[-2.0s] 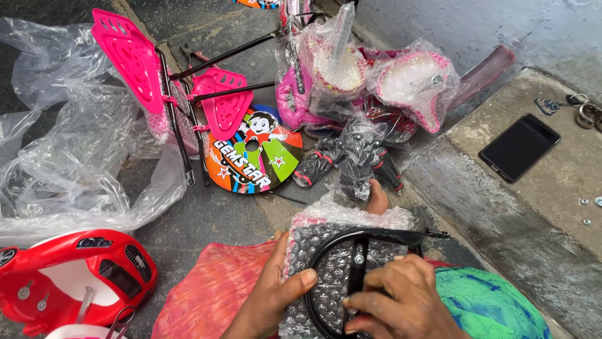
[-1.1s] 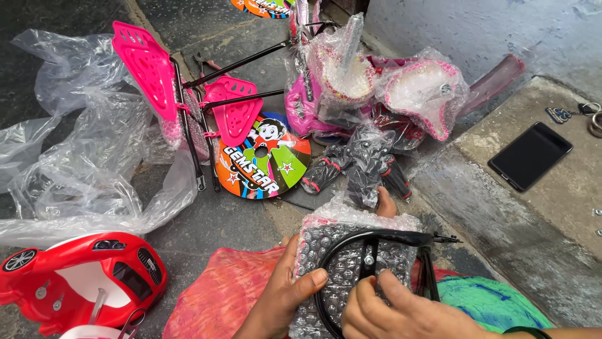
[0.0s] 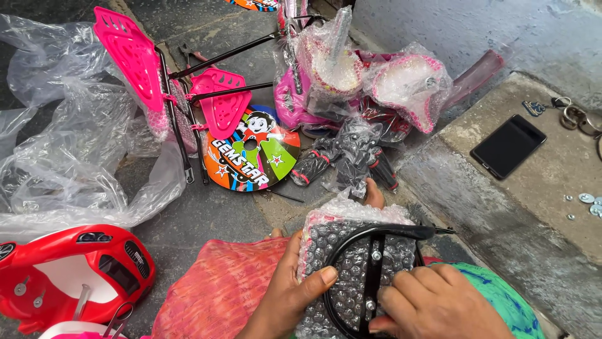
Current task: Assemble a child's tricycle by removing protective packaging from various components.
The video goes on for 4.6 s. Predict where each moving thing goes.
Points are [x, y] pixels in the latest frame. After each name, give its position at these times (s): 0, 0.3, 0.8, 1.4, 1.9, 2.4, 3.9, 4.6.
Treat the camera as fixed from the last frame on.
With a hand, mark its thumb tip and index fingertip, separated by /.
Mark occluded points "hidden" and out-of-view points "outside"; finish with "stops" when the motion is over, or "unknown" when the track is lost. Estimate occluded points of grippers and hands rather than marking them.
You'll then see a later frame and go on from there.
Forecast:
black metal carrier rack with bubble-wrapped seat pad: [361, 275] [358, 273] [350, 268] [351, 271] [354, 264] [333, 221] [328, 180] [333, 191]
left hand: [328, 270]/[324, 224] [327, 272]/[325, 227] [316, 261]/[316, 227] [317, 264]/[314, 225] [311, 253]/[319, 201] [284, 170]/[296, 148] [333, 223]/[322, 203] [337, 223]/[327, 204]
right hand: [373, 323]/[395, 302] [379, 309]/[386, 303] [354, 297]/[373, 299] [371, 312]/[356, 298] [469, 274]/[459, 180] [402, 262]/[379, 208] [362, 175]/[351, 166] [366, 186]/[355, 175]

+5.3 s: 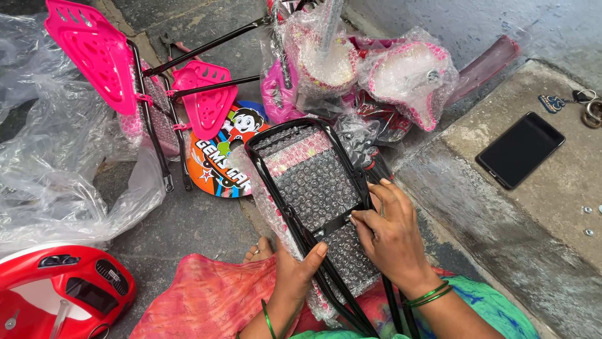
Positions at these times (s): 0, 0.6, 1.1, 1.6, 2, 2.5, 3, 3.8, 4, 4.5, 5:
black metal carrier rack with bubble-wrapped seat pad: [316, 205] [315, 204] [317, 200] [320, 199] [331, 200] [347, 203] [331, 197] [322, 203] [319, 203] [327, 201] [329, 202]
left hand: [324, 244]/[305, 216] [324, 247]/[302, 215] [330, 255]/[306, 219] [325, 259]/[307, 219] [337, 282]/[320, 228] [362, 307]/[329, 237] [300, 251]/[298, 225] [325, 264]/[308, 224] [316, 255]/[306, 226] [326, 249]/[298, 214] [330, 246]/[300, 215]
right hand: [355, 221]/[356, 213] [358, 227]/[357, 219] [365, 226]/[364, 215] [375, 232]/[401, 188] [389, 243]/[365, 195] [417, 260]/[384, 199] [380, 223]/[377, 206] [394, 251]/[373, 227] [400, 259]/[374, 233] [369, 242]/[369, 224] [377, 235]/[373, 222]

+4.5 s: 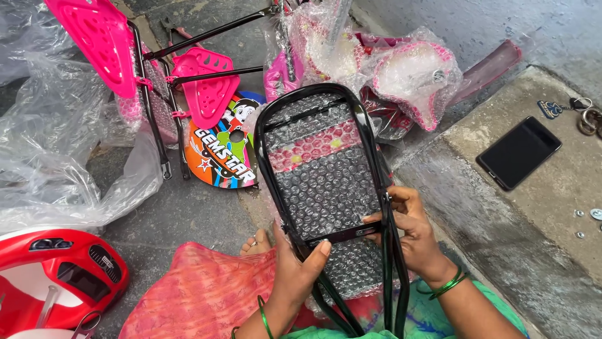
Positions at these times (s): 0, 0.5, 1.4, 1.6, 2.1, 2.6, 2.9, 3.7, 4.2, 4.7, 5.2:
left hand: [326, 243]/[297, 207] [329, 241]/[300, 208] [328, 240]/[293, 212] [326, 244]/[291, 219] [324, 245]/[292, 217] [324, 244]/[291, 218] [321, 244]/[290, 220] [321, 247]/[287, 218] [329, 242]/[303, 209] [320, 229]/[301, 200] [321, 237]/[308, 206]
right hand: [367, 238]/[368, 220] [375, 231]/[372, 218] [372, 241]/[373, 233] [367, 245]/[366, 237] [374, 245]/[378, 236] [371, 237]/[372, 231] [369, 243]/[368, 233] [399, 231]/[374, 187] [377, 220]/[363, 187] [371, 210]/[359, 185] [371, 216]/[365, 184]

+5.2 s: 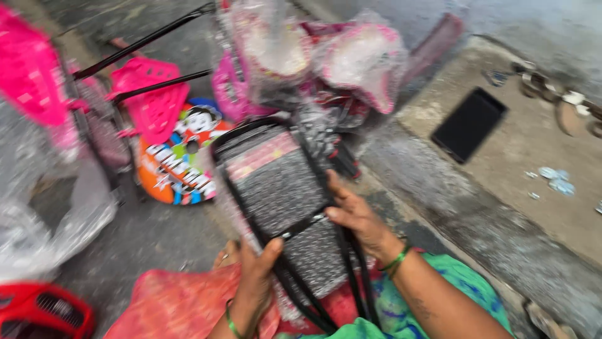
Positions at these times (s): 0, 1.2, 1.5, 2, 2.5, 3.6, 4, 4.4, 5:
small silver nut: [533, 196] [283, 238] [281, 240] [285, 233] [283, 238] [287, 239] hidden hidden hidden
left hand: [280, 242]/[267, 210] [284, 251]/[264, 223] [286, 249]/[265, 220] [285, 251]/[264, 218] [286, 250]/[263, 217] [288, 250]/[264, 215] [290, 251]/[265, 215] stops
right hand: [329, 212]/[321, 179] [300, 245]/[292, 229] [296, 245]/[286, 230] [294, 249]/[289, 226] [297, 246]/[289, 230] [294, 246]/[293, 234] [295, 245]/[293, 230] [301, 248]/[291, 236] [295, 249]/[298, 235]

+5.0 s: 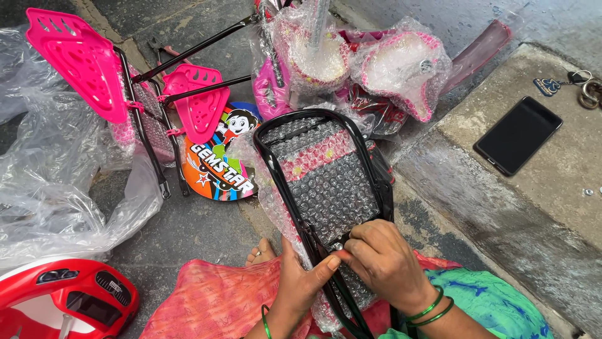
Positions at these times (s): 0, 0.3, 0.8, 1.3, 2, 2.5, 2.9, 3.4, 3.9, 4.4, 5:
left hand: [338, 258]/[311, 221] [337, 259]/[312, 221] [339, 260]/[312, 220] [324, 235]/[311, 211] [329, 232]/[286, 204] [324, 234]/[288, 206] [324, 233]/[287, 206] [329, 234]/[290, 208] [336, 236]/[294, 203] stops
right hand: [340, 255]/[345, 241] [342, 254]/[341, 239] [343, 257]/[347, 236] [338, 243]/[334, 222] [339, 230]/[330, 217] [340, 229]/[326, 224] [337, 230]/[325, 225] [334, 240]/[334, 232] [331, 231]/[341, 222] [336, 229]/[339, 224] [337, 234]/[341, 226]

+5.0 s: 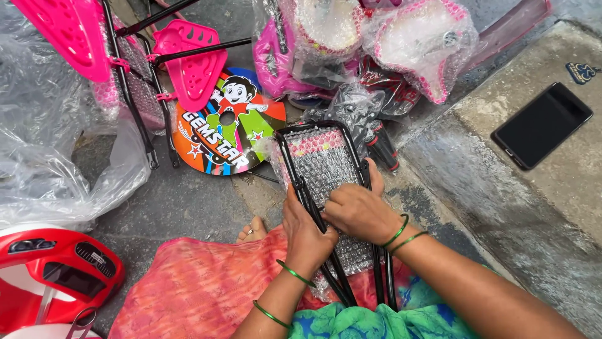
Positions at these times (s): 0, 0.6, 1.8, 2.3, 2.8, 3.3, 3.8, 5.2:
left hand: [329, 226]/[286, 187] [329, 227]/[287, 189] [331, 229]/[288, 189] [341, 240]/[283, 189] [341, 246]/[283, 190] [337, 245]/[283, 187] [336, 247]/[288, 186] [328, 213]/[302, 190]
right hand: [328, 221]/[333, 213] [331, 223]/[329, 208] [330, 219]/[328, 213] [331, 218]/[328, 210] [335, 217]/[331, 210] [330, 215]/[332, 209] [328, 217]/[339, 216] [359, 209]/[355, 200]

